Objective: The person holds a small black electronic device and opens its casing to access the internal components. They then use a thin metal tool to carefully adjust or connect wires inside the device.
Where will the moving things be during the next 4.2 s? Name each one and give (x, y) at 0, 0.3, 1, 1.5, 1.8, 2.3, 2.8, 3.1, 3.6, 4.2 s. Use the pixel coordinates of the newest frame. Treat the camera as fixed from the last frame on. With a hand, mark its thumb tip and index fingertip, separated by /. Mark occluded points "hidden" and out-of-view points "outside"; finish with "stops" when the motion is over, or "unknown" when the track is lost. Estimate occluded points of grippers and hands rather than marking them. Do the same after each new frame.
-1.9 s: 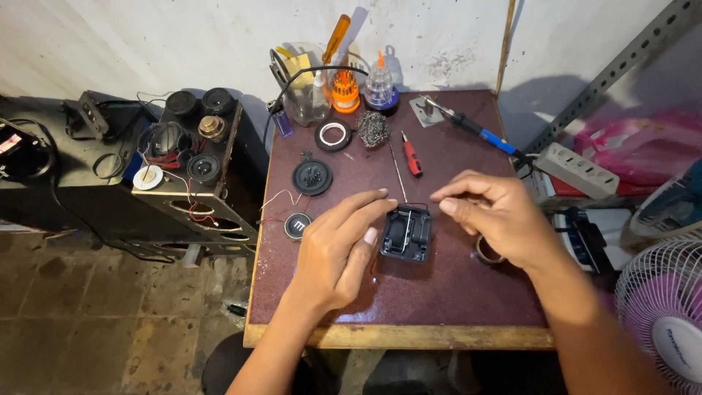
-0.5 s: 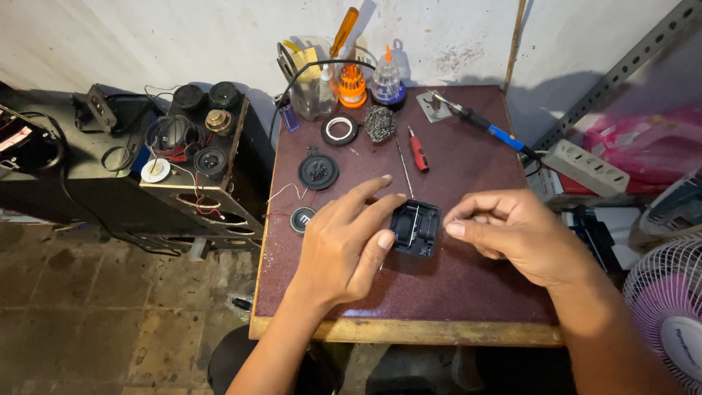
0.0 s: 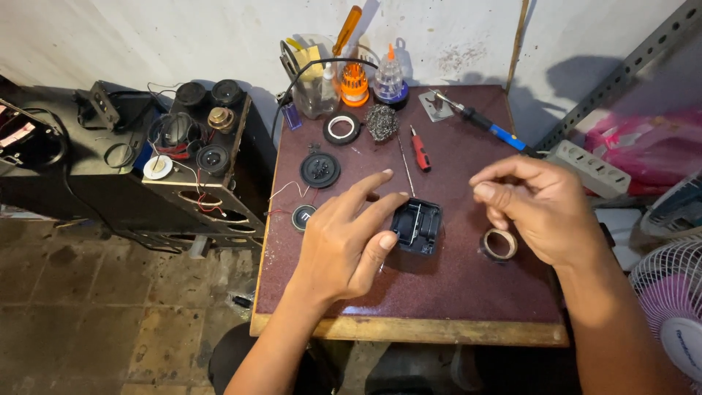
small metal pin: hidden (444, 182) (429, 190) (420, 195) (415, 198) (416, 195) hidden hidden hidden hidden
left hand: (389, 235)/(403, 199) (389, 236)/(403, 198) (386, 236)/(402, 197) (386, 238)/(402, 199) (385, 236)/(403, 198) (385, 237)/(403, 199) (384, 238)/(402, 198) (381, 235)/(402, 198) (365, 222)/(391, 206) (370, 233)/(397, 216)
right hand: (479, 192)/(476, 184) (450, 180)/(442, 171) (418, 186)/(415, 182) (417, 187)/(414, 185) (419, 188)/(415, 187) (421, 186)/(419, 184) (418, 188)/(415, 185) (417, 189)/(417, 187) (410, 196)/(416, 195) (413, 197)/(416, 191)

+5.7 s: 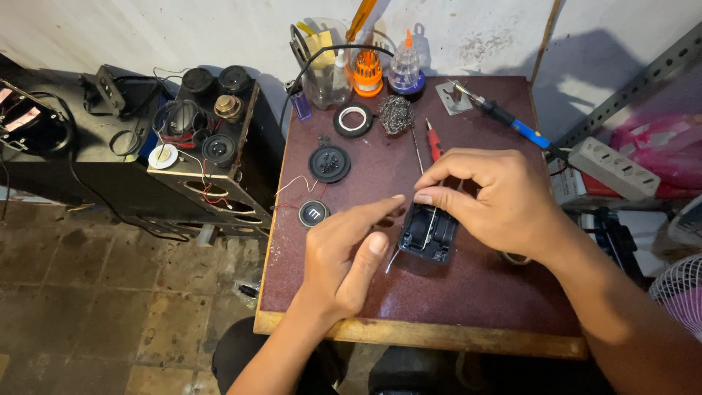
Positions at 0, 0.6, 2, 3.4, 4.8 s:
left hand: (380, 238)/(401, 203) (410, 251)/(404, 210) (396, 262)/(398, 236) (393, 238)/(393, 218) (400, 241)/(391, 223)

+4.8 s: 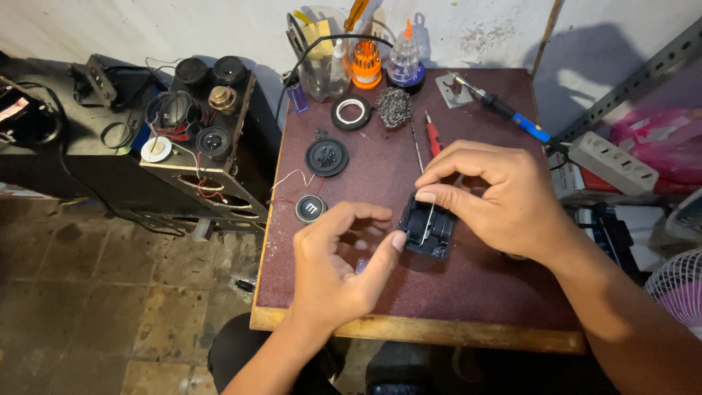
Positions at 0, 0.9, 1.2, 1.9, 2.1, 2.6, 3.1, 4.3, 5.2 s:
small black electronic device: (427, 228) (429, 230) (437, 233) (453, 230) (455, 233) (456, 235) stops
small metal pin: hidden (480, 185) hidden hidden hidden hidden hidden (486, 256) (484, 256)
left hand: (400, 236)/(390, 219) (416, 274)/(417, 180) (438, 286)/(405, 193) (454, 273)/(403, 222) (454, 270)/(409, 228) (409, 263)/(384, 249) (417, 257)/(432, 250) (416, 267)/(439, 248) (453, 273)/(458, 256)
right hand: (418, 191)/(420, 190) (489, 180)/(489, 177) (468, 209)/(469, 207) (482, 200)/(475, 191) (494, 198)/(487, 186) (489, 262)/(508, 243) (480, 260)/(496, 246) (491, 253)/(501, 252) (489, 254)/(499, 254)

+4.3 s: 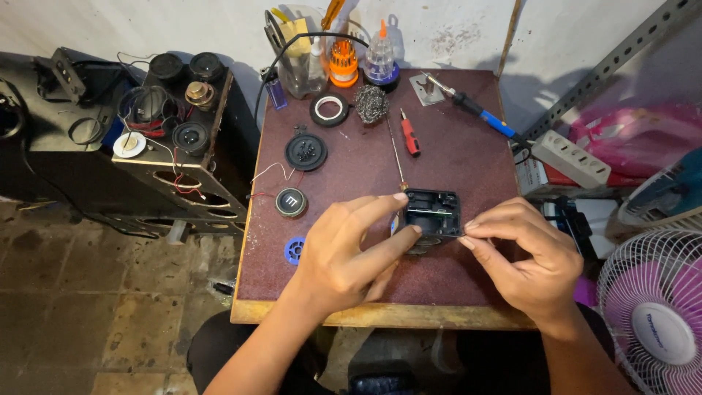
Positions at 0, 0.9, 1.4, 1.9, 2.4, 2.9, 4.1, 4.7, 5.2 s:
small metal pin: (457, 236) (456, 237) hidden hidden hidden hidden hidden hidden (438, 184)
left hand: (392, 246)/(414, 228) (427, 250)/(431, 234) (443, 256)/(446, 235) (450, 258)/(455, 232) (453, 259)/(457, 234) (452, 259)/(458, 234) (454, 260)/(459, 234) (421, 256)/(424, 237) (425, 256)/(424, 238)
right hand: (462, 234)/(471, 232) (460, 234)/(469, 233) (462, 234)/(470, 231) (461, 233)/(468, 229) (468, 224)/(468, 223) (474, 205)/(471, 206) (451, 200)/(429, 196) (444, 202)/(437, 202) (445, 194)/(441, 187)

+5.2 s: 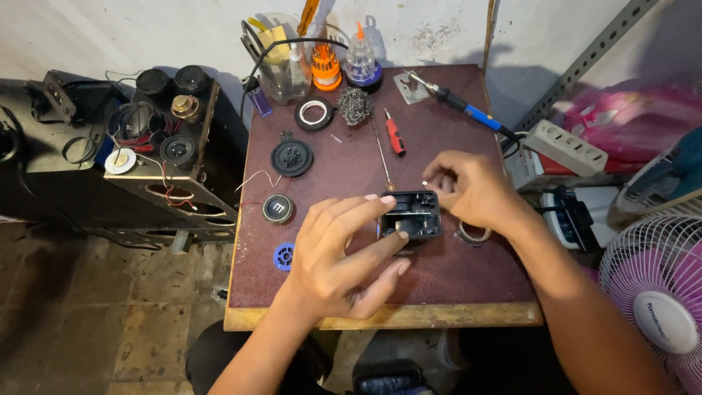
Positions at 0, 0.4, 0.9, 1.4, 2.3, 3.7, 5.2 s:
small metal pin: (424, 183) (467, 183) hidden hidden hidden (423, 233) hidden
right hand: (432, 192)/(427, 186) (476, 176)/(473, 162) (424, 227)/(419, 221) (422, 229)/(418, 222) (421, 232)/(421, 222) (429, 232)/(429, 226) (426, 231)/(430, 229)

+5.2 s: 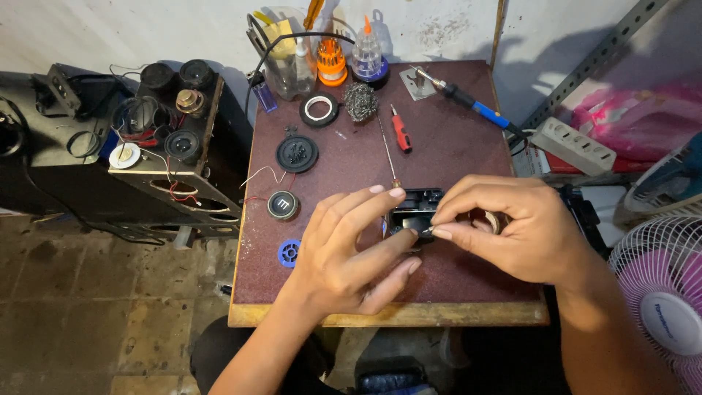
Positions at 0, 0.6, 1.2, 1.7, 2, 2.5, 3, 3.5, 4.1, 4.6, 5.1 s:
left hand: (413, 257)/(413, 235) (414, 261)/(415, 235) (435, 262)/(431, 238) (440, 259)/(441, 239) (443, 259)/(447, 238) (407, 252)/(445, 234) (444, 278)/(446, 237) (446, 287)/(447, 239) stops
right hand: (434, 229)/(438, 227) (470, 184)/(470, 179) (458, 195)/(458, 192) (444, 195)/(444, 195) (444, 195)/(443, 191) (464, 188)/(459, 196) (467, 219)/(462, 222) (451, 189)/(451, 189) (431, 186)/(431, 185) (424, 192)/(419, 186) (457, 196)/(440, 177)

